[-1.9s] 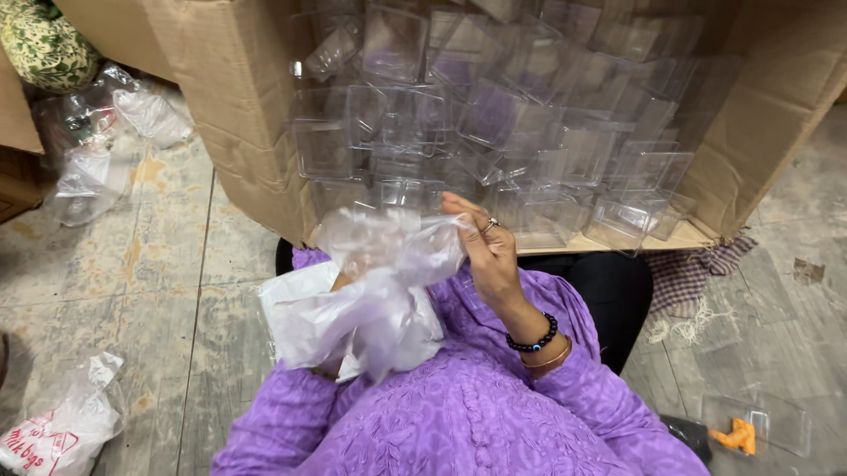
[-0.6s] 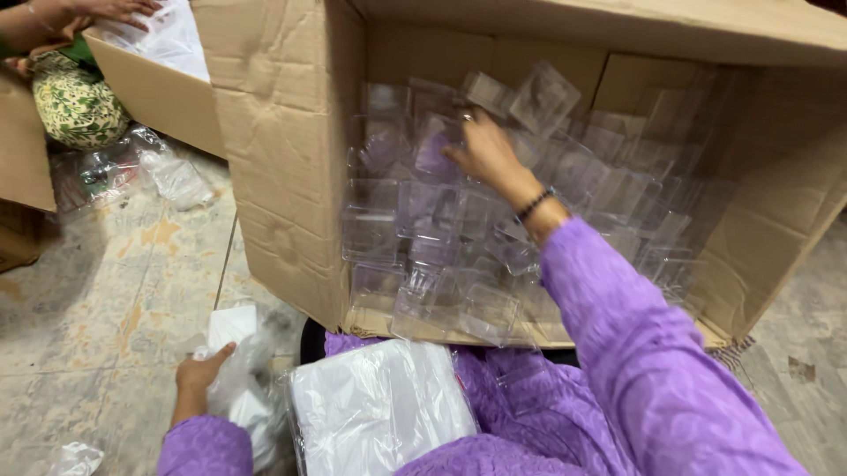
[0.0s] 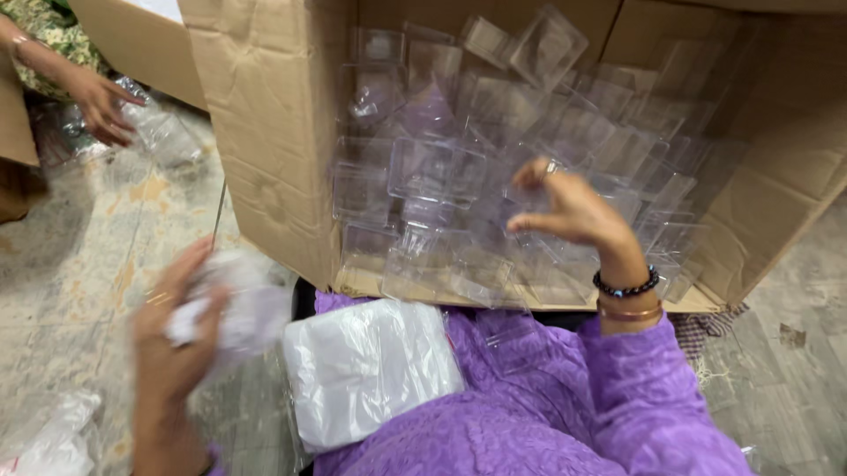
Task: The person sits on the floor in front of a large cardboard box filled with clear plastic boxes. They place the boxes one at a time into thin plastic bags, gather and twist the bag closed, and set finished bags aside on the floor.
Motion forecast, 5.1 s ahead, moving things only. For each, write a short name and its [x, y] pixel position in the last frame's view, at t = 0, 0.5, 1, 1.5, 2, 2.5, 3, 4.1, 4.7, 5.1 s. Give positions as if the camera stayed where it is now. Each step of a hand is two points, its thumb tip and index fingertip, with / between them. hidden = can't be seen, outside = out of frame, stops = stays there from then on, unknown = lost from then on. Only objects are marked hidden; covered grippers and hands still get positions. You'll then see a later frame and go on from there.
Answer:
bunch of thin plastic bags: [232, 307] [446, 345] [457, 348] [453, 360] [397, 333] [450, 272] [425, 321] [229, 325] [288, 294] [405, 307]
clear plastic box: [510, 201] [461, 263] [497, 231] [497, 231] [497, 231] [502, 241] [497, 255] [252, 366] [278, 350] [342, 311]
clear plastic box: hidden hidden hidden hidden hidden hidden hidden [581, 226] [442, 218] [451, 265]
left hand: [219, 292]/[204, 250] [458, 290]/[457, 216] [458, 272]/[434, 280] [446, 282]/[448, 296] [435, 253]/[433, 253] [449, 232]/[458, 221] [443, 265]/[453, 248] [227, 322]/[222, 307] [292, 269]/[286, 227] [418, 277]/[415, 235]
right hand: [514, 227]/[524, 183] [461, 287]/[456, 244] [492, 266]/[487, 256] [504, 275]/[501, 278] [512, 280]/[508, 272] [523, 227]/[521, 238] [520, 235]/[517, 231] [556, 225]/[604, 196] [441, 253]/[444, 207] [460, 294]/[459, 286]

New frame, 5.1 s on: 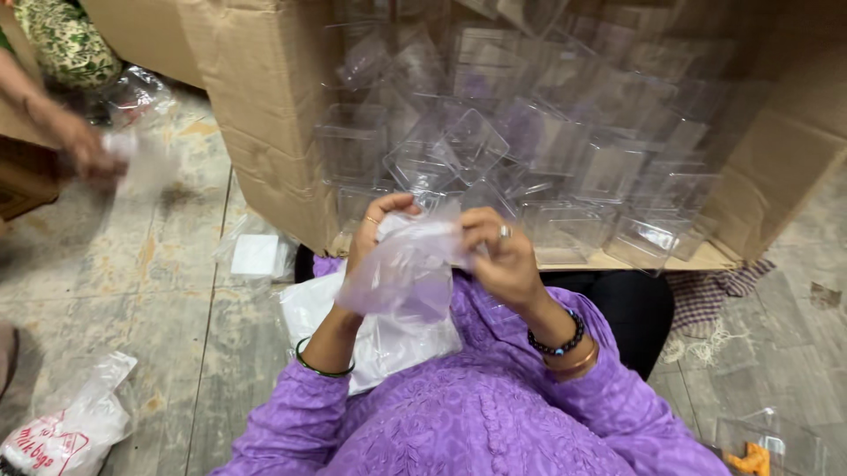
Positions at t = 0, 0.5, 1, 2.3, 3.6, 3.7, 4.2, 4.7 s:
bunch of thin plastic bags: [404, 271] [427, 321] [443, 319] [446, 342] [435, 308] [428, 312] [397, 324] [235, 300]
clear plastic box: [447, 227] [479, 218] [478, 213] [478, 213] [485, 233] [479, 237] [348, 389] [259, 334]
left hand: [416, 241]/[412, 199] [435, 241]/[444, 219] [450, 253]/[444, 247] [451, 282]/[465, 292] [451, 240]/[460, 233] [441, 241]/[450, 234] [345, 363]/[376, 356] [236, 280]/[251, 296]
right hand: [458, 256]/[455, 249] [489, 266]/[502, 222] [486, 240]/[484, 226] [489, 260]/[486, 264] [518, 213]/[520, 218] [509, 221]/[503, 208] [401, 250]/[399, 248] [572, 187]/[639, 150]

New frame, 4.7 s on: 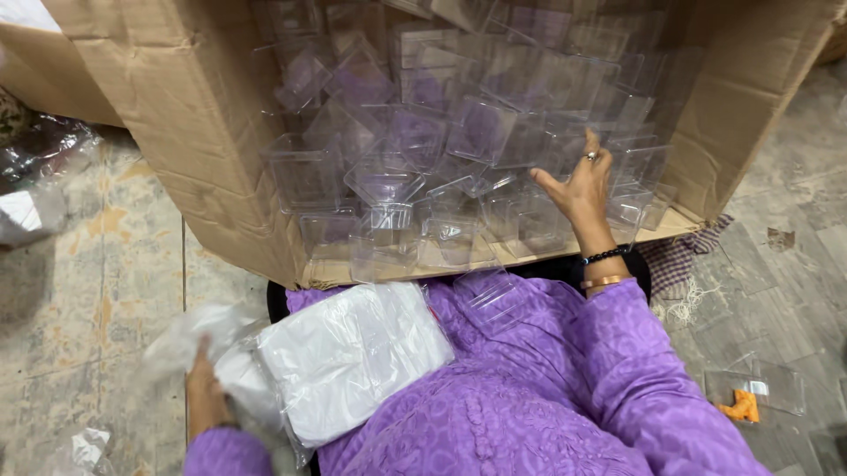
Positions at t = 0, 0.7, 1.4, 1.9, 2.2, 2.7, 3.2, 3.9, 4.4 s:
bunch of thin plastic bags: [212, 344] [210, 301] [399, 304] [415, 300] [423, 304] [424, 314] [437, 319] [442, 332] [422, 291]
clear plastic box: [244, 374] [245, 306] stops
clear plastic box: [561, 149] [456, 211] stops
left hand: [209, 323]/[229, 335] [178, 297]/[164, 256] [340, 226]/[361, 211] [401, 237]/[412, 224] [401, 253]/[409, 265] [427, 268]/[424, 247] [434, 266]/[434, 252] [440, 273]/[447, 277] [415, 222]/[403, 199]
right hand: [535, 173]/[592, 127] [440, 228]/[463, 182] [452, 326]/[452, 325] [436, 292]/[444, 244] [460, 232]/[455, 251] [441, 295]/[433, 275] [483, 249]/[472, 254] [472, 252]/[470, 262] [480, 189]/[480, 194]

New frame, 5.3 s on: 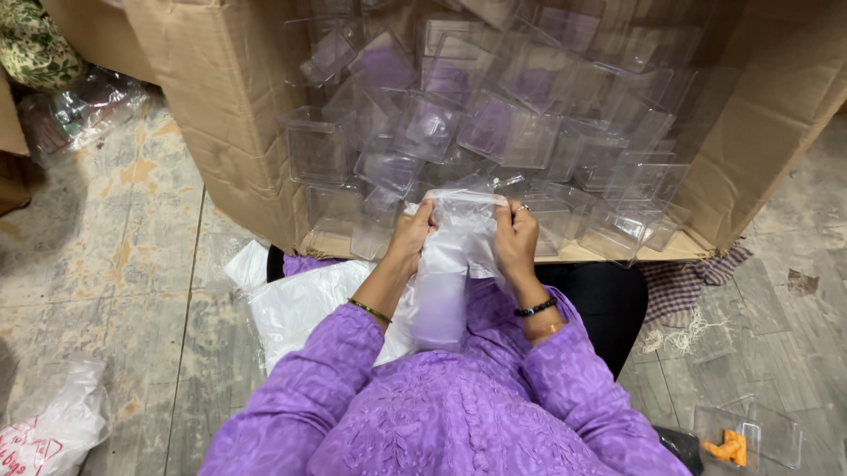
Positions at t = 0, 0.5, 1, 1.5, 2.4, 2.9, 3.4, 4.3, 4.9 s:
bunch of thin plastic bags: [443, 278] [418, 306] [263, 368] [252, 336] [302, 225] [395, 299] [391, 320] [393, 335] [388, 359]
clear plastic box: [463, 222] [446, 240] [217, 276] [201, 276] [193, 253] stops
clear plastic box: hidden hidden hidden [338, 107] [452, 181] [425, 223] [425, 233] [428, 248] [422, 312]
left hand: [433, 195]/[438, 209] [420, 224]/[430, 223] [186, 301]/[244, 294] [197, 259]/[209, 282] [374, 164]/[367, 160] [407, 235]/[401, 192] [431, 274]/[413, 196] [436, 292]/[414, 208] [404, 284]/[431, 280]
right hand: [501, 200]/[497, 215] [487, 214]/[480, 206] [367, 214]/[374, 211] [350, 119]/[349, 108] [424, 210]/[465, 143] [426, 258]/[456, 188] [435, 285]/[455, 207] [441, 302]/[460, 226] [427, 359]/[435, 284]

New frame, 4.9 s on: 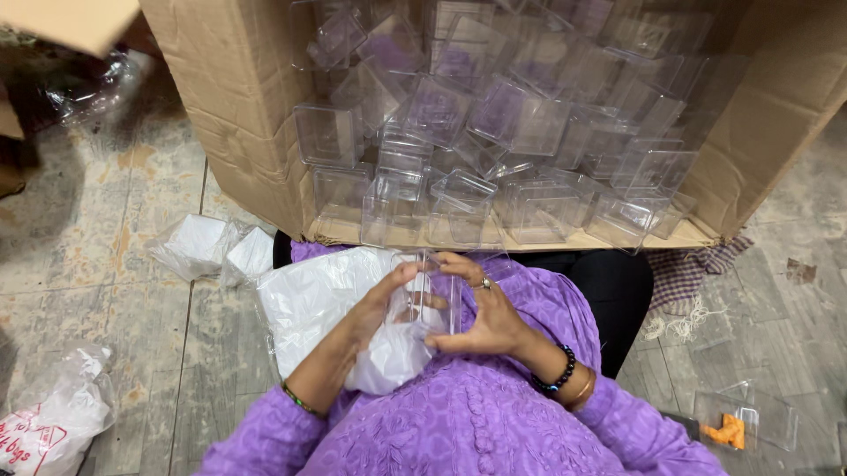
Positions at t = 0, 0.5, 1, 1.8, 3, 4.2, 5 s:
bunch of thin plastic bags: [394, 346] [415, 279] [413, 275] [422, 282] [435, 270] [255, 372] [301, 279]
clear plastic box: [429, 299] [460, 182] [461, 181] [461, 181] [477, 204] [203, 324] [212, 293]
left hand: [411, 271]/[437, 268] [404, 191]/[424, 192] [414, 202]/[416, 185] [435, 219]/[429, 229] [453, 229]/[452, 211] [194, 315]/[231, 330] [390, 206]/[358, 204]
right hand: [434, 346]/[442, 271] [459, 210]/[472, 163] [447, 214]/[444, 207] [470, 212]/[461, 215] [518, 184]/[519, 206] [381, 220]/[409, 215] [495, 201]/[500, 178]

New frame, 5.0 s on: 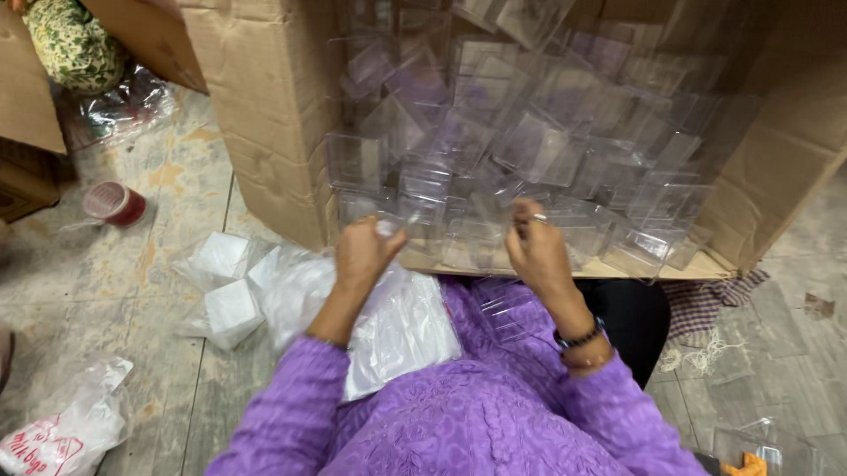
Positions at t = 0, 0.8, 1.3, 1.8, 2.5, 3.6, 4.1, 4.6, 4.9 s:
bunch of thin plastic bags: [318, 297] [413, 288] [418, 304] [420, 318] [420, 330] [420, 307] [446, 290] [445, 310] [441, 315]
clear plastic box: [410, 227] [441, 211] [442, 224] [441, 232] [458, 241] [475, 215] [473, 222] stops
left hand: [407, 228]/[376, 226] [409, 197]/[456, 199] [408, 217]/[433, 204] [401, 241]/[416, 197] [460, 291]/[441, 207] [425, 218]/[439, 232] [455, 238]/[450, 225] [449, 244]/[446, 245] [431, 253]/[442, 268]
right hand: [511, 227]/[515, 204] [523, 184]/[511, 193] [456, 219]/[457, 205] [451, 264]/[460, 224] [460, 286]/[476, 226] [477, 239]/[480, 198] [488, 240]/[486, 233] [491, 240]/[486, 242] [495, 245]/[493, 258]

